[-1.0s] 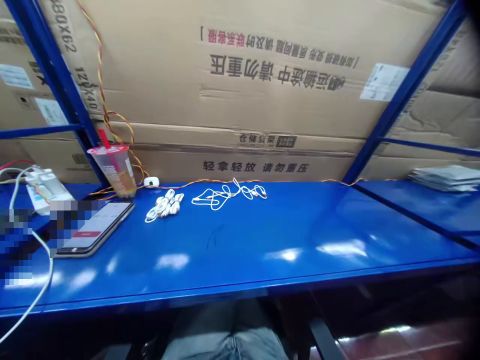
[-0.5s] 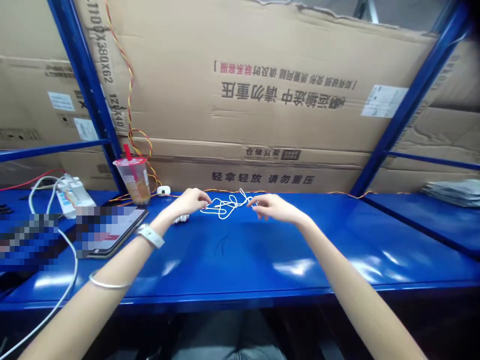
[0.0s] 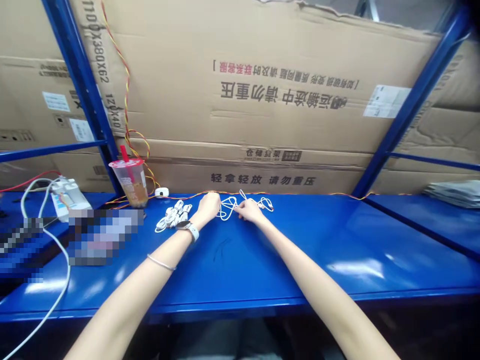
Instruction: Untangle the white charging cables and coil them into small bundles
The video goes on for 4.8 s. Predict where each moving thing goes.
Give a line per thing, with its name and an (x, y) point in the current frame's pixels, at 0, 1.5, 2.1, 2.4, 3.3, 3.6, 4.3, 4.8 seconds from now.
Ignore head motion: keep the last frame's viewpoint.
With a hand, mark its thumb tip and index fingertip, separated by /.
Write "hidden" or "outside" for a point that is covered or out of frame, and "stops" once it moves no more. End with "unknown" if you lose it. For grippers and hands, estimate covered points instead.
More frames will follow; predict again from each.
white charging cable: (227, 207) (214, 205) (220, 209) (217, 208) (224, 207) (226, 209) (219, 206) (219, 208)
left hand: (222, 202)/(221, 205) (212, 182)/(212, 185) (220, 195)/(228, 205) (214, 193)/(217, 197) (233, 199)/(230, 197) (238, 203)/(237, 202) (206, 192)/(211, 191) (216, 190)/(215, 192)

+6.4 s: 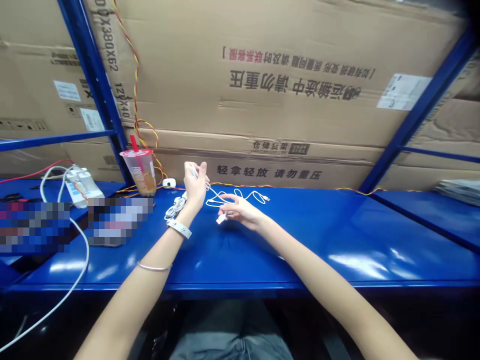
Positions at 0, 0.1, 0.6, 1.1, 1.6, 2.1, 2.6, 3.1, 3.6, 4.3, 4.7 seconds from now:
white charging cable: (204, 183) (199, 174) (203, 176) (224, 197) (228, 192) (227, 197) (225, 203) (233, 196) (240, 194) stops
left hand: (204, 162)/(199, 169) (211, 166)/(203, 170) (214, 173)/(208, 177) (230, 180)/(235, 196) (241, 189)/(241, 183) (241, 196)/(237, 197) (242, 208)/(237, 211) (241, 190)/(242, 205) (244, 200)/(242, 201) (245, 202)/(241, 206) (244, 199)/(237, 205)
right hand: (221, 208)/(220, 197) (221, 208)/(221, 198) (224, 223)/(218, 218) (242, 176)/(236, 191) (237, 185)/(238, 189) (235, 191)/(232, 183) (234, 199)/(235, 202) (237, 185)/(241, 193) (241, 184)/(243, 194) stops

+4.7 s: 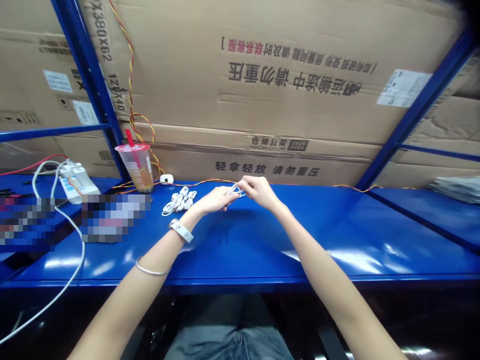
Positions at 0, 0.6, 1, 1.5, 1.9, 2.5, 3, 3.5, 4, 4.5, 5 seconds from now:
white charging cable: (235, 190) (220, 181) (218, 181) (230, 186) (237, 186) (242, 185) (236, 180) (237, 181) (234, 187) (234, 191) (240, 186)
black twist tie: (223, 229) (223, 229) (230, 222) (235, 194) (245, 183) hidden hidden hidden hidden hidden hidden
left hand: (242, 195)/(235, 202) (228, 181)/(222, 191) (226, 181)/(219, 191) (240, 186)/(231, 198) (242, 189)/(233, 200) (246, 188)/(235, 199) (239, 181)/(232, 192) (234, 186)/(232, 184) (232, 189)/(231, 187) (235, 198)/(235, 199) (238, 187)/(239, 191)
right hand: (238, 183)/(243, 192) (235, 222)/(235, 223) (235, 217)/(236, 219) (233, 189)/(234, 196) (245, 183)/(243, 183) (242, 187)/(238, 190) (240, 187)/(236, 191) (238, 187)/(236, 194) (240, 189)/(237, 191) (237, 190)/(241, 193) (240, 186)/(241, 186)

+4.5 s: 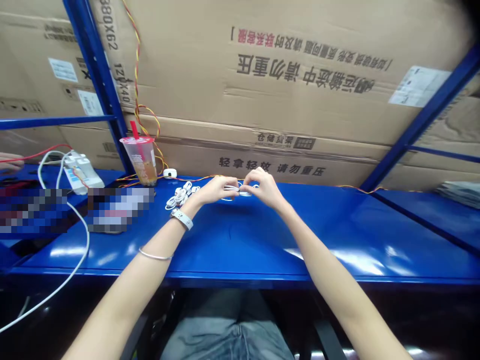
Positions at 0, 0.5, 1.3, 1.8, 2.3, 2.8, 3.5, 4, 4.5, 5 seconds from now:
white charging cable: (239, 187) (246, 182) (240, 173) (244, 177) (224, 167) (208, 177) (187, 190) stops
left hand: (240, 194)/(239, 195) (244, 183)/(243, 187) (240, 177)/(240, 174) (240, 180)/(237, 179) (222, 173)/(223, 175) unknown
right hand: (241, 186)/(245, 189) (245, 182)/(245, 182) (239, 176)/(238, 179) (241, 179)/(239, 180) (236, 181)/(235, 177) (237, 199)/(232, 190) (236, 205)/(234, 202) (237, 203)/(232, 198) (238, 199)/(239, 197) (231, 202)/(232, 201)

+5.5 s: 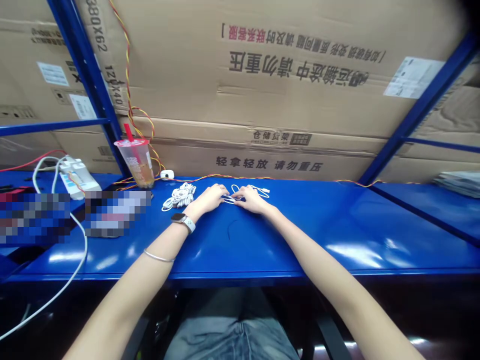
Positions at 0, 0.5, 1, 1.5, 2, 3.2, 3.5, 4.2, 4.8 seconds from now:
white charging cable: (233, 196) (233, 198) (233, 199) (232, 199) (233, 195) (233, 191) (231, 181) (228, 189) (220, 186)
left hand: (223, 199)/(230, 196) (224, 200)/(231, 201) (227, 201)/(233, 200) (227, 201)/(232, 197) (223, 198)/(227, 195) (224, 185)/(226, 185) (221, 175)/(226, 177) (217, 159)/(219, 165) (221, 173)/(227, 179)
right hand: (234, 201)/(231, 198) (243, 197)/(241, 197) (241, 199)/(234, 199) (236, 201)/(233, 199) (241, 192)/(239, 190) (236, 190)/(237, 197) (237, 185)/(235, 188) (233, 197)/(233, 192) (228, 188)/(227, 189)

